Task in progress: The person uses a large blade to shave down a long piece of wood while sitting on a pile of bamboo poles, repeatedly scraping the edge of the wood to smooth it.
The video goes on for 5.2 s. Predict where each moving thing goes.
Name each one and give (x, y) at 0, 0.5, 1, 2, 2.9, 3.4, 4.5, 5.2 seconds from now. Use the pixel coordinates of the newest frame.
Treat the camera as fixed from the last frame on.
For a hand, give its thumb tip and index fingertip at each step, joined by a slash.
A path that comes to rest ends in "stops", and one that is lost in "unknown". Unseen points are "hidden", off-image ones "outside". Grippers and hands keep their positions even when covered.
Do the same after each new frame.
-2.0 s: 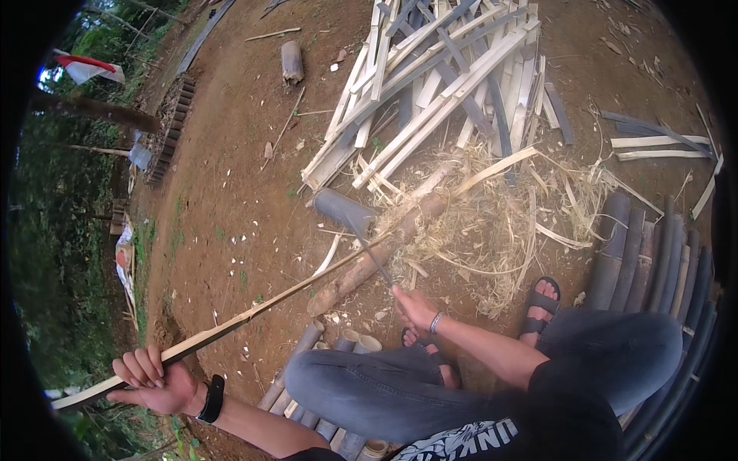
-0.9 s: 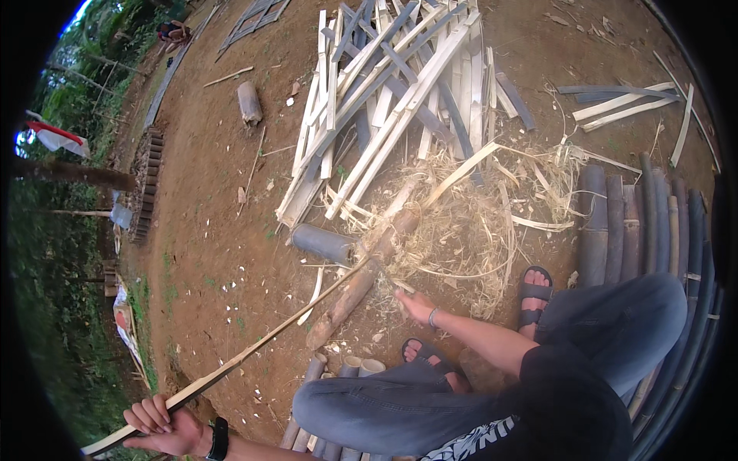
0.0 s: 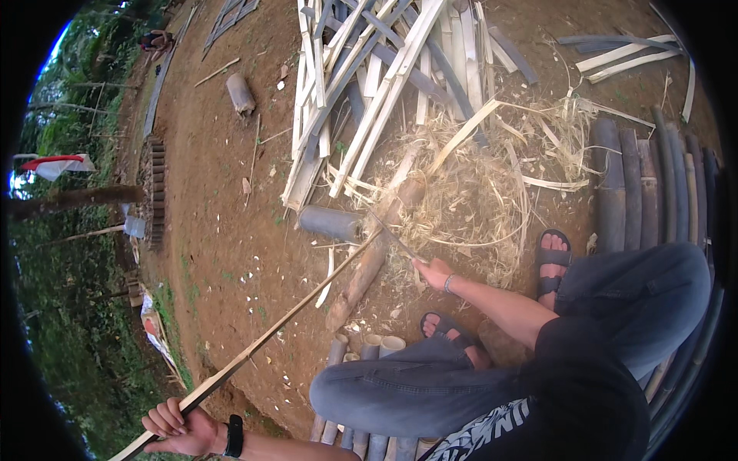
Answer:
long split bamboo strip: (248, 353) (246, 357) (250, 363) (259, 416) (256, 408) (175, 396) (144, 374) (141, 393)
machete: (397, 242) (329, 285) (312, 298) (348, 323) (382, 325) (502, 213) (412, 293) (406, 299)
left hand: (143, 449)/(166, 435) (145, 450)/(162, 431) outside/(172, 436) outside/(219, 459) outside unknown
right hand: (410, 264)/(432, 286) (367, 308)/(399, 325) (362, 327)/(399, 341) (390, 380)/(411, 371) (402, 374)/(426, 367) (498, 341)/(509, 321) (473, 388)/(483, 367) (482, 392)/(483, 378)

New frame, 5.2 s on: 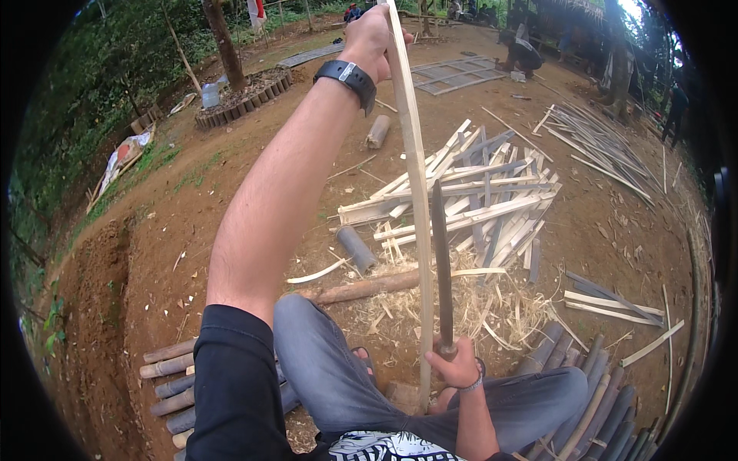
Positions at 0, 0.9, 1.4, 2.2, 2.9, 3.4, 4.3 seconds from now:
long split bamboo strip: (416, 167) (404, 160) (337, 216) (365, 229) (351, 254) (353, 258) (375, 251)
machete: (443, 265) (441, 259) (434, 257) (378, 267) (388, 282) (386, 292) (396, 282)
left hand: outside/(394, 16) outside/(376, 4) (240, 162)/(271, 165) (257, 188)/(299, 197) (231, 230)/(279, 243) (238, 245)/(278, 255) (282, 218)/(317, 234)
right hand: (426, 354)/(429, 349) (425, 324)/(434, 323) (425, 308)/(436, 316) (377, 307)/(375, 330) (390, 308)/(381, 340) (394, 314)/(387, 344) (401, 311)/(390, 341)

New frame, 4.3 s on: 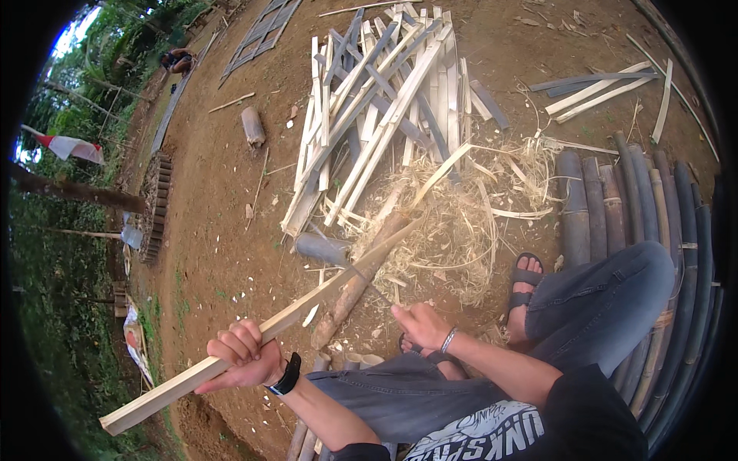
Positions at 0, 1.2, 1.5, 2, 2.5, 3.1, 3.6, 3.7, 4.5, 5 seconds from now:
long split bamboo strip: (297, 310) (287, 305) (282, 312) (284, 312) (280, 310) (292, 298) (293, 299) (288, 298) (284, 294) (281, 296)
machete: (366, 280) (318, 278) (342, 279) (320, 295) (318, 290) (364, 264) (382, 251) (376, 243) (396, 249) (400, 240)
left hand: (196, 391)/(234, 362) (192, 375)/(224, 354) (192, 380)/(226, 358) (192, 381)/(228, 359) (192, 379)/(229, 353) (189, 377)/(228, 349) (187, 376)/(227, 350) (185, 369)/(222, 346) (179, 360)/(216, 339) (175, 357)/(210, 338)
right hand: (394, 308)/(413, 334) (349, 316)/(379, 338) (381, 309)/(405, 332) (374, 327)/(400, 335) (366, 320)/(394, 334) (391, 292)/(407, 323) (398, 279)/(419, 305) (393, 275)/(411, 303) (412, 273)/(426, 299) (408, 265)/(418, 297)

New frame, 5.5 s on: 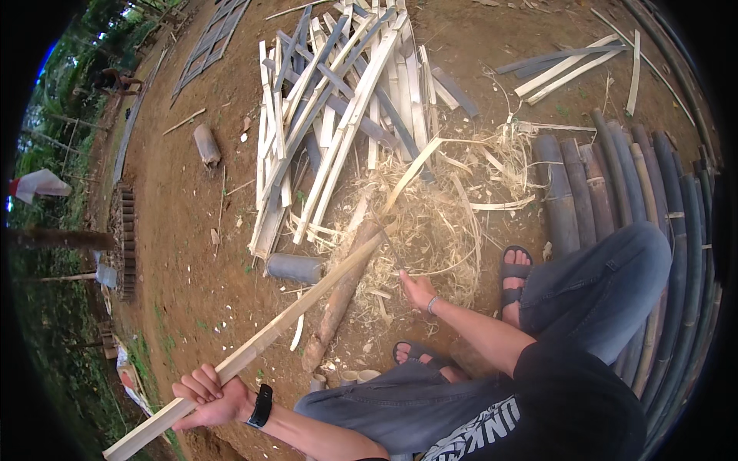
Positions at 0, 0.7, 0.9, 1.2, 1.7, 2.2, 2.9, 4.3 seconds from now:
machete: (391, 247) (373, 250) (393, 254) (374, 258) (376, 263) (315, 296) (353, 285) (362, 283)
right hand: (401, 272)/(412, 298) (387, 298)/(396, 302) (401, 291)/(408, 296) (393, 300)/(401, 302) (391, 302)/(402, 307) (360, 346)/(371, 346) (375, 330)/(384, 333) (387, 330)/(396, 330)

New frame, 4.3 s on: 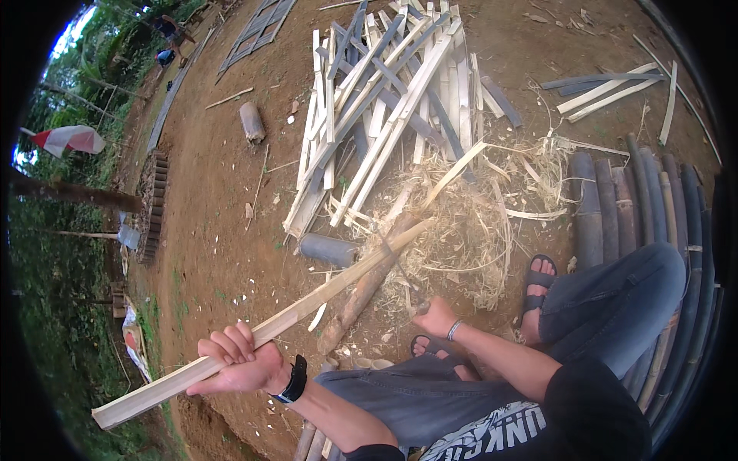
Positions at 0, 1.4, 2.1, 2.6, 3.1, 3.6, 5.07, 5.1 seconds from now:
long split bamboo strip: (295, 312) (300, 328) (317, 338) (319, 338) (314, 325) hidden (285, 317) (283, 320)
machete: (399, 267) (428, 259) (429, 261) (397, 271) (439, 250) (406, 259) (431, 249) (422, 259)
left hand: (186, 391)/(225, 363) (211, 415)/(250, 386) (227, 433)/(268, 406) (232, 434)/(267, 408) (225, 416)/(252, 394) unknown
right hand: (415, 317)/(423, 318) (439, 304)/(449, 309) (444, 311)/(451, 315) (430, 327)/(437, 327) (439, 298)/(445, 300) (423, 311)/(430, 312) (429, 297)/(436, 300) (426, 302)/(433, 304)

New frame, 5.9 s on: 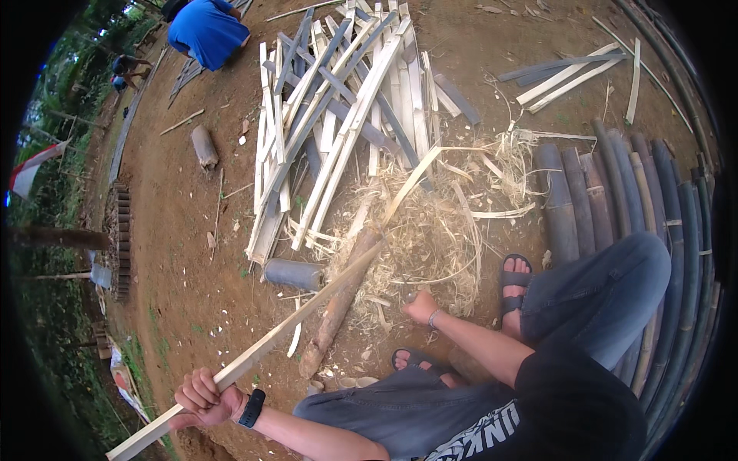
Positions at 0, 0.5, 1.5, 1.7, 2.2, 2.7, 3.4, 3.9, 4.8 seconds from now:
long split bamboo strip: (254, 355) (249, 354) (239, 368) (219, 378) (43, 311) hidden (246, 124) (304, 81) (354, 4)
machete: (394, 267) (382, 280) (345, 294) (395, 250) (359, 133) (177, 278) outside outside outside
left hand: (168, 424)/(200, 411) (165, 405)/(193, 402) (165, 405)/(201, 396) (149, 396)/(183, 391) unknown
right hand: (402, 308)/(413, 312) (400, 319)/(408, 319) (369, 340)/(379, 339) (401, 289)/(409, 292) (438, 281)/(468, 260) (375, 403)/(403, 379) (312, 188)/(341, 178) (333, 127)/(376, 123) (376, 73)/(415, 73)

